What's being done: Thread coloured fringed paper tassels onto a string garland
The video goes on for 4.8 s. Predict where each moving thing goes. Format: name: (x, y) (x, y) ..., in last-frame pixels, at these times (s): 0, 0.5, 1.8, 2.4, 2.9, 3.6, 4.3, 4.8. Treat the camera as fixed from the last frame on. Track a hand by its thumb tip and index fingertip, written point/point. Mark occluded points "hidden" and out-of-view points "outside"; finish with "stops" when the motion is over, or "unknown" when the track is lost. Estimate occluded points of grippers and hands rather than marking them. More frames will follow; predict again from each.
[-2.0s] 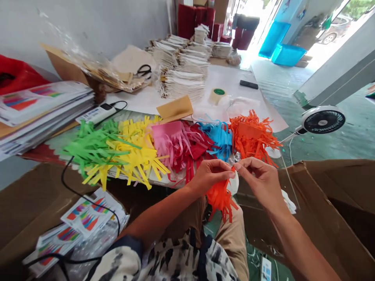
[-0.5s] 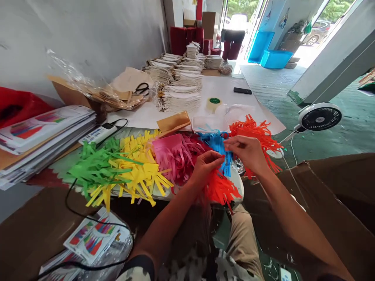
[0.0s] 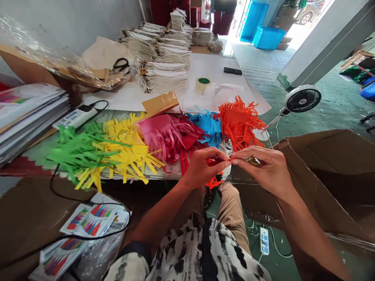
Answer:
orange fringed paper tassel: (216, 176) (224, 176) (238, 174) (250, 172) (288, 125) (267, 123) stops
left hand: (233, 163)/(229, 163) (236, 172)/(235, 173) (249, 174)/(243, 168) (251, 169)/(246, 179) (235, 122)/(232, 126) (226, 117)/(226, 116) (227, 115)/(226, 117) (229, 112)/(228, 116)
right hand: (233, 161)/(231, 158) (242, 172)/(238, 168) (248, 176)/(247, 164) (266, 168)/(263, 163) (294, 130)/(290, 124) (233, 110)/(234, 114) (233, 114)/(232, 114) (230, 113)/(235, 115)

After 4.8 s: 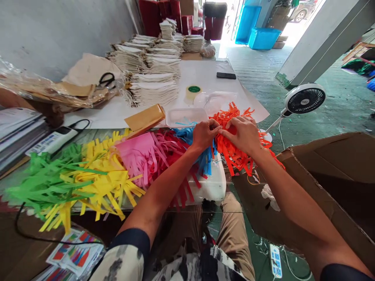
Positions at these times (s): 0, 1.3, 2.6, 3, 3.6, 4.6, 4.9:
orange fringed paper sheet rolled into a tassel: hidden hidden (271, 102) (273, 126) (285, 244) (229, 229) (219, 206)
left hand: (220, 126)/(220, 130) (219, 130)/(220, 133) (214, 129)/(214, 131) (215, 125)/(222, 115) (286, 224)/(271, 218) (232, 224)/(233, 187) (205, 195)/(205, 176)
right hand: (220, 128)/(228, 129) (274, 193)/(282, 204) (302, 82)/(286, 93) unknown

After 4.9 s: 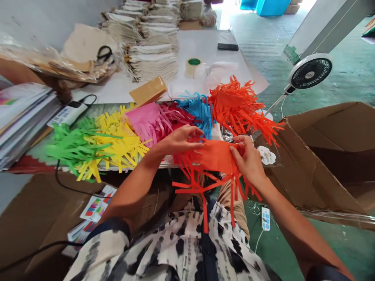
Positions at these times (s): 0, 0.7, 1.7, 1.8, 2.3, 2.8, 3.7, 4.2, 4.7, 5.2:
orange fringed paper sheet rolled into a tassel: (217, 158) (222, 153) (220, 152) (221, 153) (220, 152) (228, 152) (230, 153) (228, 151) (227, 154) (223, 155)
left hand: (205, 147)/(205, 135) (218, 163)/(223, 159) (212, 149)/(208, 150) (213, 148)/(208, 150) (211, 147)/(207, 149) (216, 155)/(223, 158) (216, 157)/(223, 160) (218, 156)/(221, 155) (220, 158)/(219, 158) (213, 152)/(210, 155)
right hand: (231, 147)/(234, 140) (228, 169)/(224, 160) (231, 149)/(236, 158) (232, 149)/(235, 157) (231, 148)/(235, 155) (239, 151)/(239, 145) (237, 161)/(232, 164) (233, 160)/(231, 158) (233, 158)/(233, 160) (234, 154)/(236, 157)

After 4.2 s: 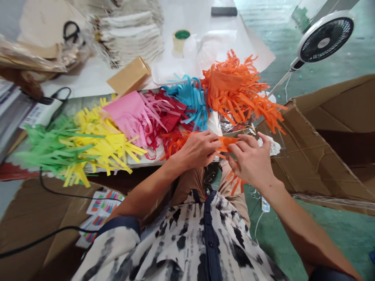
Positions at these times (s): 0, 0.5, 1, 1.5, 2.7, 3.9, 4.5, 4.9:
left hand: (215, 151)/(218, 149) (216, 152)/(216, 152) (209, 146)/(206, 150) (212, 144)/(213, 143) (217, 150)/(220, 150) (216, 147)/(220, 150) (220, 147)/(219, 148) (217, 142)/(215, 143)
right hand: (231, 154)/(230, 152) (232, 152)/(232, 154) (233, 146)/(235, 150) (232, 145)/(236, 150) (233, 156)/(230, 150) (235, 150)/(227, 151) (233, 148)/(233, 149) (232, 145)/(234, 146)

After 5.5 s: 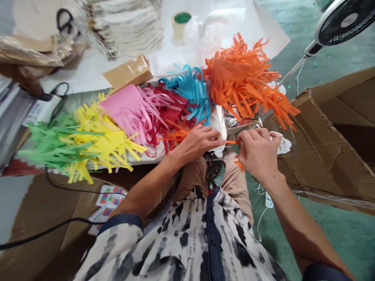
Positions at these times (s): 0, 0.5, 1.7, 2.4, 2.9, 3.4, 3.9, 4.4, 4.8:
orange fringed paper sheet rolled into a tassel: (230, 143) (224, 156) (218, 178) (187, 152) (182, 150) (175, 154) (186, 158) (200, 155) (195, 161)
left hand: (217, 142)/(224, 141) (220, 167)/(225, 161) (233, 165)/(224, 163) (189, 125)/(190, 125) (180, 121)/(185, 123) (178, 124)/(179, 125) (190, 129)/(189, 130) (205, 128)/(201, 131) (209, 134)/(204, 135)
right hand: (243, 143)/(239, 141) (236, 162)/(227, 158) (230, 154)/(228, 155) (188, 57)/(188, 59) (187, 63)/(187, 61) (176, 94)/(179, 99) (205, 122)/(203, 124) (210, 127)/(209, 127) (216, 126)/(216, 124)

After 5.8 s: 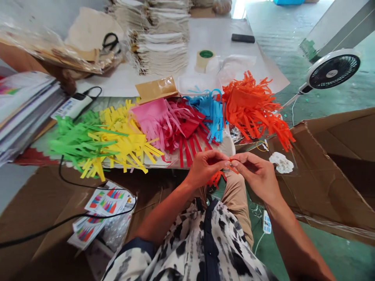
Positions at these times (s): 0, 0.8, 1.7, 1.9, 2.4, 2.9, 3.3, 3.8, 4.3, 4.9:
orange fringed paper sheet rolled into a tassel: (219, 173) (225, 182) (302, 112) (288, 119) (287, 124) (275, 122) (267, 120) hidden hidden hidden
left hand: (234, 164)/(228, 161) (238, 167)/(232, 175) (244, 109)/(250, 107) (247, 111)/(246, 114) (251, 102)/(253, 103) (243, 108)/(254, 107) (224, 100)/(236, 103) (196, 102)/(200, 101) (198, 119)/(207, 110) (211, 101)/(209, 104)
right hand: (232, 163)/(230, 161) (248, 159)/(245, 159) (262, 128)/(260, 127) (265, 125)/(260, 125) (290, 123)/(279, 121) unknown

